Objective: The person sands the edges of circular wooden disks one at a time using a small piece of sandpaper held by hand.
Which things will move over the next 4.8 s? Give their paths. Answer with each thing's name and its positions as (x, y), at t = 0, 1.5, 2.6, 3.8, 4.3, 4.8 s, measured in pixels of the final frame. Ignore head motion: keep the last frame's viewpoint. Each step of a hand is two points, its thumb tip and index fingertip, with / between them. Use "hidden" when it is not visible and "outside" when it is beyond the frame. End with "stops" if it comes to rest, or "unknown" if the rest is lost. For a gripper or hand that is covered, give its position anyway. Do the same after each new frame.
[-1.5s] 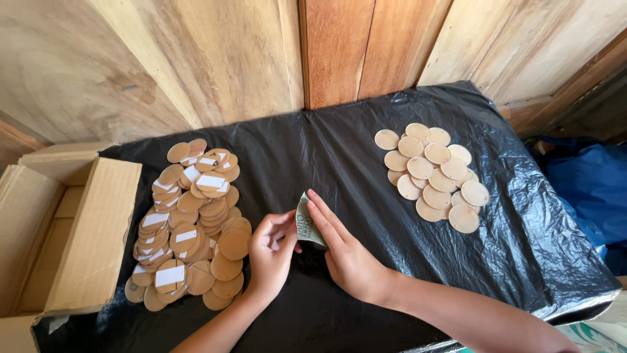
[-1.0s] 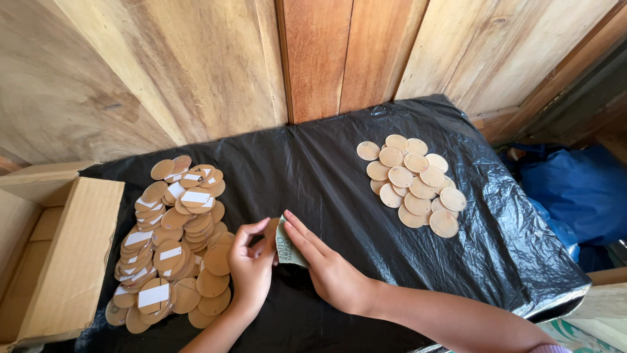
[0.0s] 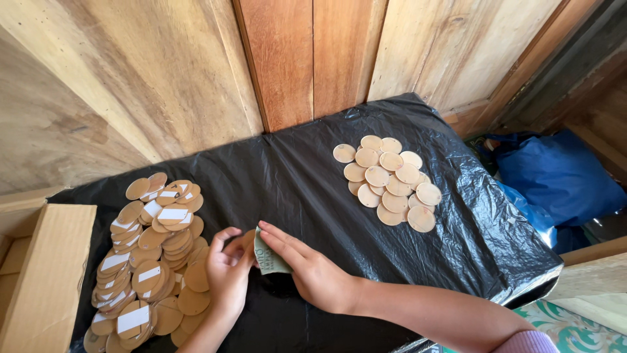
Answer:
small piece of sandpaper: (267, 254) (272, 242) (269, 246) (270, 246) (276, 238) (269, 248)
round wooden disk: (251, 243) (258, 230) (254, 231) stops
left hand: (255, 242)/(240, 234) (255, 243)/(249, 231) (251, 243)/(243, 229) (252, 243)/(246, 229) (279, 257)/(270, 236) (250, 241)/(249, 230)
right hand: (296, 262)/(263, 234) (299, 259)/(270, 223) (303, 266)/(270, 225) (301, 266)/(271, 224) (300, 257)/(277, 218) (298, 265)/(270, 227)

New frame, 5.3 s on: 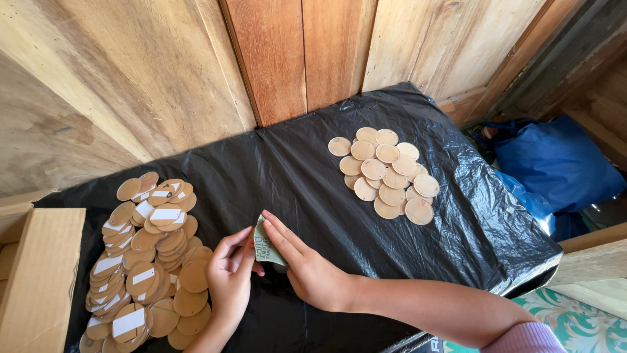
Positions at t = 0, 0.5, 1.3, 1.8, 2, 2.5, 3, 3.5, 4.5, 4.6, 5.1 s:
small piece of sandpaper: (265, 244) (268, 243) (265, 243) (265, 246) (265, 245) (285, 220) (286, 217) (287, 217) (289, 221) (287, 223) (282, 225)
round wooden disk: hidden hidden hidden hidden hidden (247, 238) (423, 198) (446, 204) (430, 224) stops
left hand: (252, 243)/(251, 231) (259, 249)/(257, 237) (271, 256)/(256, 228) (260, 249)/(252, 230) (263, 251)/(252, 226) (244, 243)/(221, 233) (412, 195)/(427, 187) (436, 196)/(442, 185) (209, 239)/(211, 234) (201, 253)/(201, 246) (201, 289)/(198, 261)
right hand: (297, 262)/(265, 223) (299, 262)/(267, 222) (291, 262)/(265, 223) (294, 263)/(264, 226) (293, 263)/(264, 224) (305, 241)/(283, 197) (278, 220)/(276, 185) (279, 226)/(276, 189) (280, 230)/(275, 213) (279, 231)/(273, 216) (277, 230)/(268, 215)

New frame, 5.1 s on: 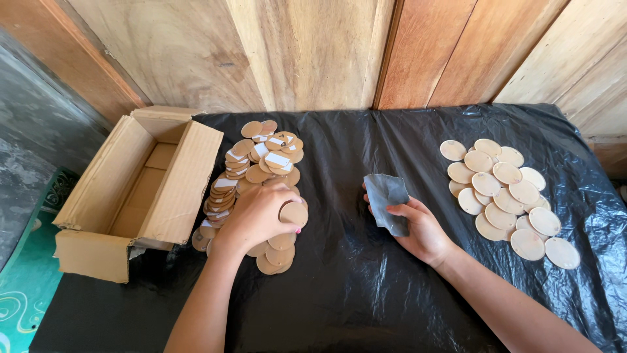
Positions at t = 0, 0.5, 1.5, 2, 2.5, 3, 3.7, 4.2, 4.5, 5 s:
round wooden disk: (293, 214) (353, 184) (367, 184) (367, 189) (369, 189) (374, 192) (376, 193) (374, 192) (377, 194) (369, 191)
left hand: (299, 230)/(302, 206) (350, 183)/(345, 168) (367, 193)/(359, 170) (368, 196)/(363, 173) (368, 195)/(364, 173) (370, 195)/(374, 173) (375, 200)/(373, 175) (373, 199)/(370, 175) (375, 200)/(375, 177) (369, 199)/(362, 177)
right hand: (382, 205)/(376, 189) (381, 211)/(381, 192) (400, 203)/(397, 172) (400, 201)/(392, 177) (402, 200)/(401, 178) (395, 200)/(392, 193) (396, 202)/(402, 201) (397, 195)/(398, 192) (395, 199)/(399, 196) (393, 207)/(411, 175)

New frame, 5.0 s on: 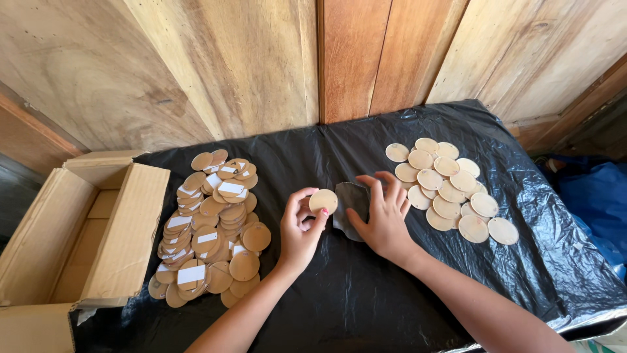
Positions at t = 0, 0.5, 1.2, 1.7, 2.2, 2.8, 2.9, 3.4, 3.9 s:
small piece of sandpaper: (351, 209) (347, 214) (332, 211) (338, 205) (337, 207) (337, 207) (338, 207) (334, 210) (331, 212)
round wooden disk: (323, 203) (326, 202) (318, 200) (327, 206) (324, 203) (324, 207) (332, 212) (319, 201) (315, 200)
left hand: (325, 210)/(315, 191) (330, 211)/(319, 188) (322, 209)/(311, 192) (331, 212)/(321, 196) (330, 213)/(320, 195) (330, 215)/(322, 202) (336, 219)/(329, 206) (321, 208)/(314, 192) (315, 205)/(303, 191)
right hand: (349, 214)/(360, 180) (350, 205)/(351, 199) (350, 228)/(328, 191) (353, 221)/(338, 187) (353, 227)/(336, 188) (354, 226)/(333, 188) (355, 225)/(334, 188) (352, 230)/(333, 190) (350, 229)/(329, 192)

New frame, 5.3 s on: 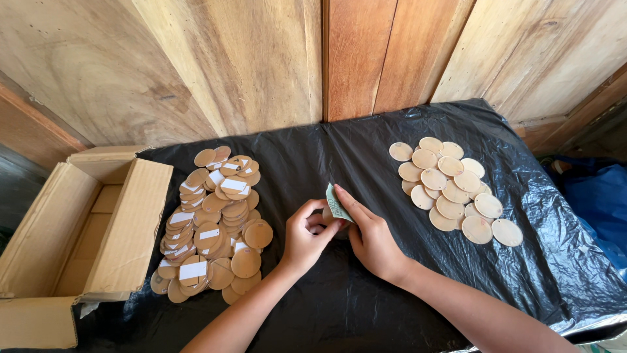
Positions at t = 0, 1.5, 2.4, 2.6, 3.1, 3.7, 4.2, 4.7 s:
small piece of sandpaper: (337, 205) (337, 208) (332, 212) (333, 212) (329, 212) (328, 213) (328, 214) (339, 203)
round wooden disk: (330, 215) (325, 208) (318, 205) (320, 207) (316, 201) (313, 199) (312, 195) (329, 207)
left hand: (342, 222)/(333, 202) (331, 214)/(322, 197) (322, 208)/(319, 193) (324, 209)/(320, 192) (317, 203)/(317, 197) (311, 203)/(309, 185) (314, 205)/(305, 190) (335, 215)/(331, 191)
right hand: (355, 226)/(336, 187) (356, 230)/(336, 190) (353, 234)/(332, 192) (353, 235)/(332, 193) (352, 232)/(329, 194) (347, 237)/(327, 195) (344, 238)/(330, 198) (355, 225)/(340, 186)

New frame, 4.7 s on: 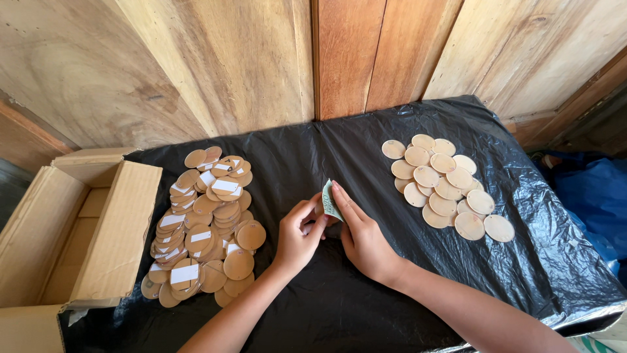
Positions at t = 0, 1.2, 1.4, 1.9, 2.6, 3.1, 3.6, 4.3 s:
round wooden disk: (321, 207) (309, 198) (313, 200) (314, 202) (310, 197) (310, 197) (317, 202) (311, 200)
left hand: (328, 215)/(323, 191) (317, 208)/(303, 189) (320, 212)/(309, 191) (323, 212)/(311, 189) (315, 206)/(300, 189) (316, 207)/(302, 189) (325, 213)/(313, 192) (316, 208)/(308, 189)
right hand: (348, 224)/(332, 185) (333, 235)/(326, 193) (334, 234)/(330, 192) (343, 229)/(330, 188) (340, 235)/(324, 192) (341, 234)/(324, 192) stops

